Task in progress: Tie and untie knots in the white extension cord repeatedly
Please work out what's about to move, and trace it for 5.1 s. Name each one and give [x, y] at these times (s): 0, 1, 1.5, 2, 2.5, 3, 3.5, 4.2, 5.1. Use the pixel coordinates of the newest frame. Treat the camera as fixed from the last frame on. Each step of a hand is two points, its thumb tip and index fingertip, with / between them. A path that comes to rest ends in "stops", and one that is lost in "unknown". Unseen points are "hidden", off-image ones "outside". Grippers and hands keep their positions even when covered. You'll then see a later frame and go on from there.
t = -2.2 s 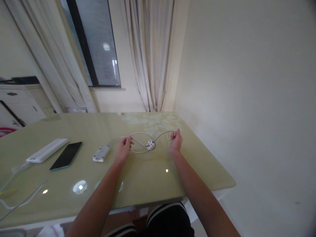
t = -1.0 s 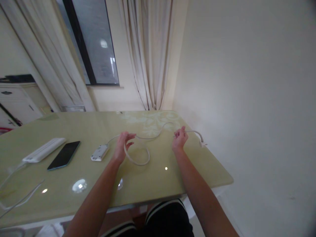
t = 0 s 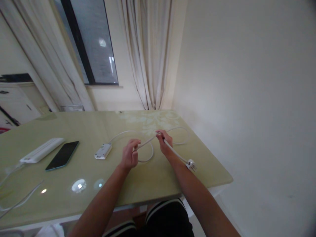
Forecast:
white extension cord: [147, 142] [155, 111] [168, 60] [172, 70] [167, 74] [150, 117] [158, 133] [157, 135] [147, 129]
left hand: [136, 150]/[140, 141] [127, 113]/[129, 113] [108, 64]/[113, 54] [119, 76]/[119, 69] [113, 74]/[115, 69] [98, 108]/[100, 107] [113, 136]/[114, 134] [133, 164]/[136, 150] [116, 151]/[116, 156]
right hand: [156, 134]/[156, 133] [178, 120]/[175, 122] [191, 109]/[191, 112] [198, 106]/[197, 110] [194, 107]/[194, 110] [195, 103]/[191, 108] [225, 91]/[217, 101] [193, 99]/[193, 107] [166, 133]/[167, 138]

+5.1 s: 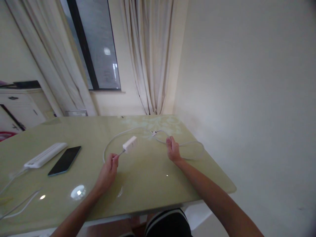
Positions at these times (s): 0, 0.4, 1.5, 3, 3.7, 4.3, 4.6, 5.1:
left hand: [117, 157]/[117, 162] [143, 137]/[143, 137] [149, 145]/[152, 148] [148, 146]/[142, 149] [150, 147]/[145, 142] [146, 145]/[144, 151] [148, 147]/[145, 154] [147, 145]/[146, 146]
right hand: [167, 139]/[167, 144] [151, 141]/[150, 144] [151, 147]/[147, 149] [149, 148]/[149, 139] [154, 147]/[154, 133] [152, 147]/[150, 134] [143, 158]/[150, 134] [153, 147]/[155, 130]

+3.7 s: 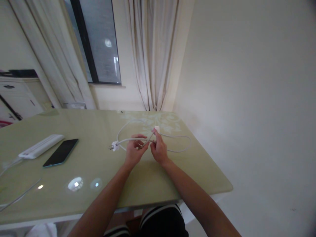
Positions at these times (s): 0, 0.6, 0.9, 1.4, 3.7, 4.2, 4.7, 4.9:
white extension cord: [148, 136] [147, 135] [148, 134] [148, 133] hidden hidden [145, 111] [143, 118]
left hand: [149, 143]/[144, 137] [145, 140]/[143, 146] [147, 142]/[144, 150] [146, 141]/[145, 142] unknown
right hand: [153, 143]/[154, 129] [150, 143]/[149, 130] [141, 153]/[150, 130] [152, 143]/[155, 126] unknown

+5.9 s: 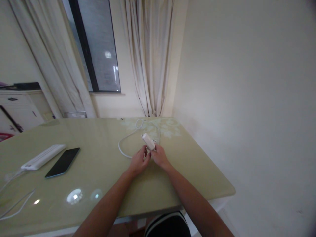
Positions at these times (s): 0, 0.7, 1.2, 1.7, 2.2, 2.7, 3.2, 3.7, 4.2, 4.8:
white extension cord: [141, 132] [141, 134] [140, 134] [141, 135] [142, 136] [142, 137] [141, 138] [141, 137] [142, 138] [142, 140]
left hand: [150, 153]/[149, 150] [148, 148]/[148, 149] [140, 144]/[145, 155] [148, 147]/[148, 147] [144, 146]/[144, 154] [144, 145]/[143, 153] [144, 147]/[145, 149] [146, 147]/[146, 151] [146, 148]/[146, 149] [150, 152]/[152, 149]
right hand: [150, 150]/[148, 149] [143, 157]/[145, 144] [152, 143]/[151, 139] [155, 141]/[157, 137] [153, 149]/[146, 148] [151, 153]/[149, 151] [146, 160]/[145, 147] [146, 156]/[150, 154] [147, 153]/[147, 154] [150, 148]/[148, 147]

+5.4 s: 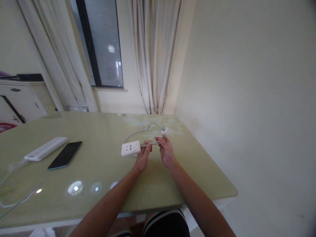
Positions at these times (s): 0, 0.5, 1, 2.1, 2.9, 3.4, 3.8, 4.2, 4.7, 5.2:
white extension cord: [145, 134] [146, 134] [146, 135] [140, 144] [163, 150] [157, 126] [152, 127] [153, 132] stops
left hand: [150, 144]/[153, 145] [141, 138]/[149, 140] [134, 139]/[141, 135] [81, 151]/[89, 145] [70, 118]/[78, 123] [90, 107]/[97, 105] [138, 129]/[141, 133] [145, 140]/[144, 149] [150, 144]/[149, 152] [147, 142]/[146, 148]
right hand: [159, 139]/[160, 137] [155, 141]/[154, 141] [153, 140]/[153, 141] [188, 134]/[189, 137] [232, 97]/[232, 98] [192, 100]/[191, 102] [153, 137]/[152, 139] [150, 142]/[150, 145] [148, 143]/[149, 150] [147, 144]/[147, 146]

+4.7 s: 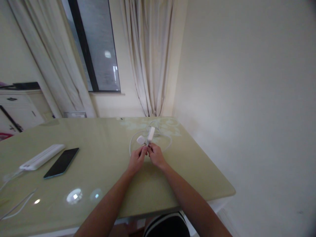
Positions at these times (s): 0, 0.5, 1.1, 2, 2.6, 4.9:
white extension cord: [151, 136] [150, 136] [147, 136] [146, 137] [143, 138] [145, 149]
left hand: [147, 147]/[146, 155] [144, 145]/[143, 151] [136, 142]/[140, 141] [142, 143]/[142, 145] [139, 142]/[139, 148] [132, 143]/[139, 153]
right hand: [146, 146]/[146, 153] [144, 147]/[144, 149] [145, 147]/[146, 146] [145, 147]/[146, 146] [147, 149]/[145, 137] [135, 170]/[134, 167]

